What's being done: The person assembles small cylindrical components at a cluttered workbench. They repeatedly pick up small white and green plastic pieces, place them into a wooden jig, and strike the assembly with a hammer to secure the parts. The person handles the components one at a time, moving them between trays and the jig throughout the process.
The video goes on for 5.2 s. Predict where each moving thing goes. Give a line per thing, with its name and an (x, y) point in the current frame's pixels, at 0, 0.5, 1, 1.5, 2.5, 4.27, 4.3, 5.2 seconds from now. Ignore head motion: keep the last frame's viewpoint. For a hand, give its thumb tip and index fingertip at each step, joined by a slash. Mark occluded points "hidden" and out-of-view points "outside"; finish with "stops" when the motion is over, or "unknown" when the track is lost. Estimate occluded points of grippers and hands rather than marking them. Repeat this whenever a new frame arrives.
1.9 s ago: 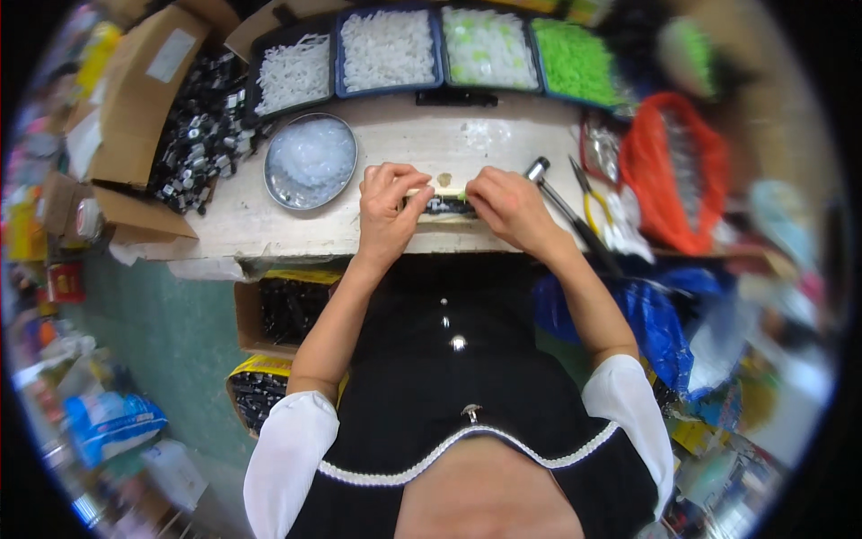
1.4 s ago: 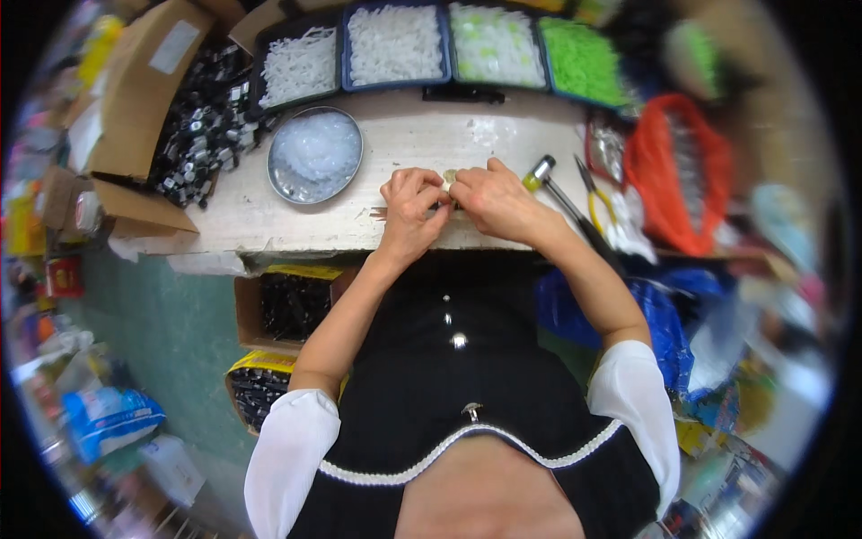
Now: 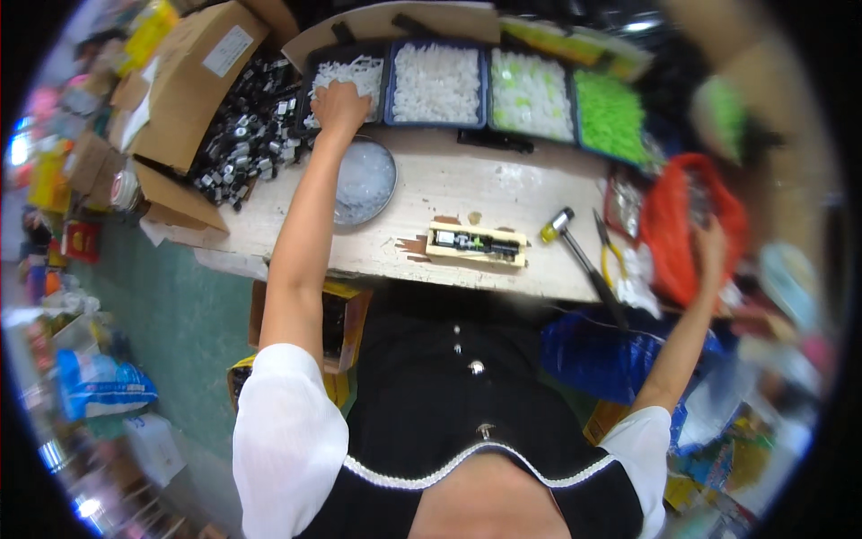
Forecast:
thin white plastic stick: hidden (356, 84) (347, 117) (333, 193) (422, 211) (472, 233) (472, 233) hidden
metal spring: hidden hidden hidden hidden (482, 219) (497, 242) stops
left hand: (366, 100)/(354, 94) (359, 85)/(356, 79) (342, 118)/(341, 111) (327, 196)/(331, 189) (419, 217)/(419, 209) (473, 245)/(476, 228) (473, 245)/(476, 228) (473, 246)/(475, 241)
right hand: (694, 224)/(706, 214) (706, 225)/(709, 218) (723, 218)/(725, 216) (684, 199)/(687, 189) (494, 230)/(501, 216) (512, 253)/(518, 241) stops

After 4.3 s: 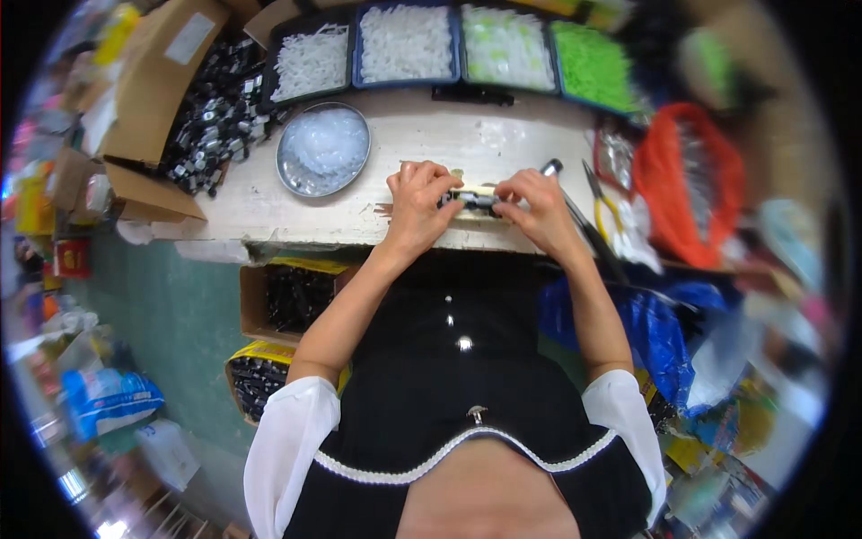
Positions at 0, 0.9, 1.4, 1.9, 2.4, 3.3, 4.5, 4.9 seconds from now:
small hammer with yellow tip: (578, 216) (578, 216) (578, 216) (578, 216) (578, 216) (578, 216) (562, 229) (555, 222)
black plastic casing cover: hidden hidden hidden hidden outside (444, 196) (468, 202) (469, 201)
left hand: (457, 205)/(459, 186) (457, 206)/(458, 200) (455, 208)/(453, 206) (456, 210)/(455, 206) (457, 211)/(457, 208) (429, 210)/(418, 170) (415, 206)/(460, 199) (420, 205)/(462, 200)
right hand: (498, 210)/(504, 197) (502, 206)/(499, 194) (510, 213)/(497, 210) (576, 11)/(572, 3) outside (454, 209)/(447, 186) (543, 215)/(543, 200) (523, 211)/(529, 205)

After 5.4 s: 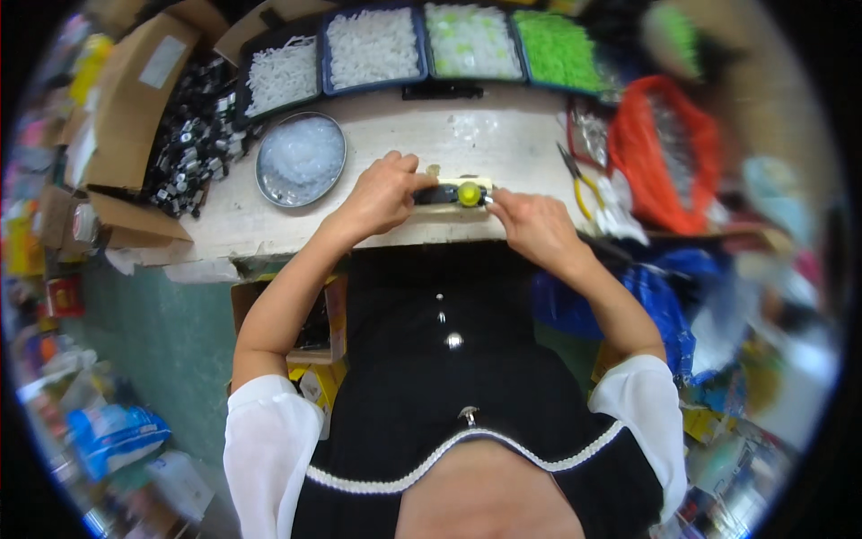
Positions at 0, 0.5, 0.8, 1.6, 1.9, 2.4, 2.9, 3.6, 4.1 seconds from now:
small hammer with yellow tip: (528, 218) (498, 191) (483, 180) (553, 194) stops
black casing half with inner mechanism: (448, 197) (448, 197) (448, 197) (448, 192) (448, 121) (452, 109) stops
black plastic casing cover: (447, 194) (438, 197) (427, 196) (448, 188) (448, 119) (452, 108) stops
left hand: (405, 199)/(435, 183) (406, 205)/(414, 160) (401, 213)/(384, 168) (423, 203)/(432, 174) (428, 134)/(434, 123) (424, 122)/(424, 120) (240, 214)/(239, 212) (238, 214)/(240, 212) (254, 204)/(255, 202)
right hand: (496, 210)/(504, 208) (470, 177)/(463, 171) (444, 169)/(443, 166) (530, 175)/(531, 163) (543, 178)/(545, 160) (491, 52)/(486, 46) outside outside outside

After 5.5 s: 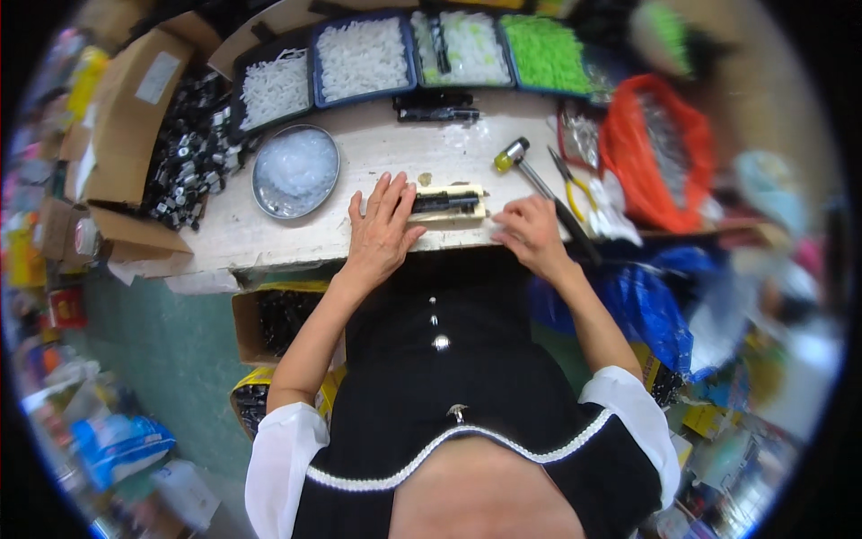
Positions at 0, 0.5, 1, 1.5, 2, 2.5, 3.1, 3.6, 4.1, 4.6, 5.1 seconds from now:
black plastic casing half: (442, 203) (416, 207) (430, 205) stops
small black and silver cap: hidden hidden hidden (237, 177) (232, 224) (398, 204) stops
small white plastic piece: hidden hidden hidden hidden hidden hidden hidden hidden (363, 48) (402, 128) (414, 176)
left hand: (416, 230)/(411, 188) (380, 223)/(357, 183) (228, 204)/(221, 197) (246, 177)/(242, 175) (240, 226)/(231, 221) (397, 210)/(398, 194) (398, 204)/(392, 203) (375, 76)/(358, 73) (367, 51)/(361, 49) (393, 125)/(397, 117) (401, 179)/(404, 168)
right hand: (504, 228)/(503, 220) (446, 210)/(437, 189) (436, 218)/(402, 197) (421, 222)/(400, 199) (424, 215)/(409, 197) (436, 185)/(430, 183) (431, 189)/(427, 187) (584, 139)/(583, 132) (582, 137)/(579, 131) (519, 143)/(517, 137) (430, 173)/(431, 165)

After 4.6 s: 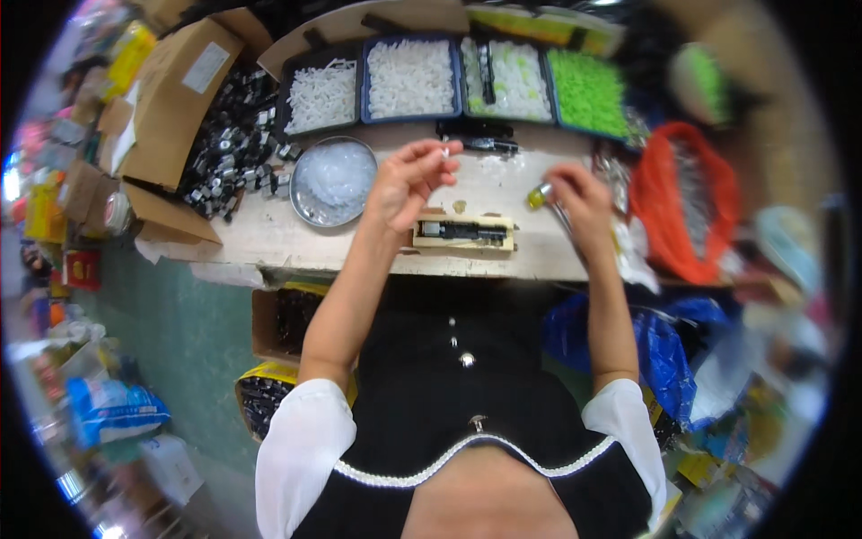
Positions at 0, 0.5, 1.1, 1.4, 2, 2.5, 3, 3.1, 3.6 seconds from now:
small white plastic piece: (444, 154) (452, 202) (444, 206) (446, 209) (442, 218) hidden hidden hidden (470, 229)
left hand: (436, 150)/(441, 142) (439, 204)/(442, 193) (441, 215)/(445, 199) (442, 221)/(441, 201) (440, 228)/(441, 212) (451, 223)/(447, 213) (539, 231)/(543, 228) (539, 229)/(544, 227) (470, 232)/(475, 223)
right hand: (554, 181)/(553, 175) (466, 202)/(469, 196) (458, 208)/(459, 202) (458, 213)/(463, 210) (458, 225)/(457, 222) (579, 177)/(580, 173) (611, 182)/(608, 176) (612, 179)/(609, 174) (530, 204)/(523, 197)

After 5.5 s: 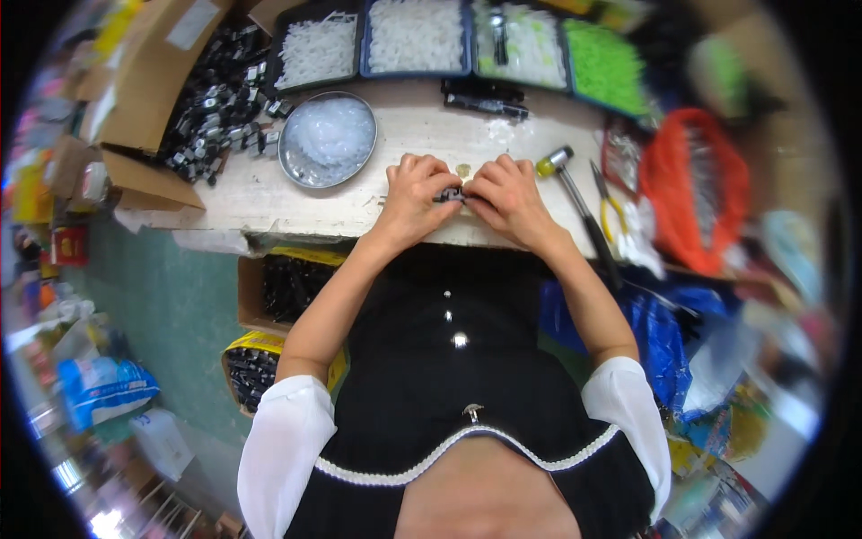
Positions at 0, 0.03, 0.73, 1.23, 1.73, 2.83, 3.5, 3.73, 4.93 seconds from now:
small green plastic piece: hidden hidden hidden hidden (591, 75) (479, 182) (475, 186) (476, 180) (470, 194)
left hand: (454, 206)/(457, 185) (454, 205)/(456, 185) (586, 112)/(576, 96) (587, 101)/(586, 89) (594, 77)/(593, 69) (472, 185)/(473, 176) (463, 194)/(469, 183) (464, 187)/(468, 178) (458, 200)/(460, 190)
right hand: (473, 201)/(471, 194) (474, 201)/(472, 194) (621, 159)/(618, 153) (617, 157)/(616, 152) (624, 151)/(623, 143) (493, 163)/(488, 165) (481, 176)/(476, 177) (489, 183)/(490, 176) (526, 180)/(524, 168)

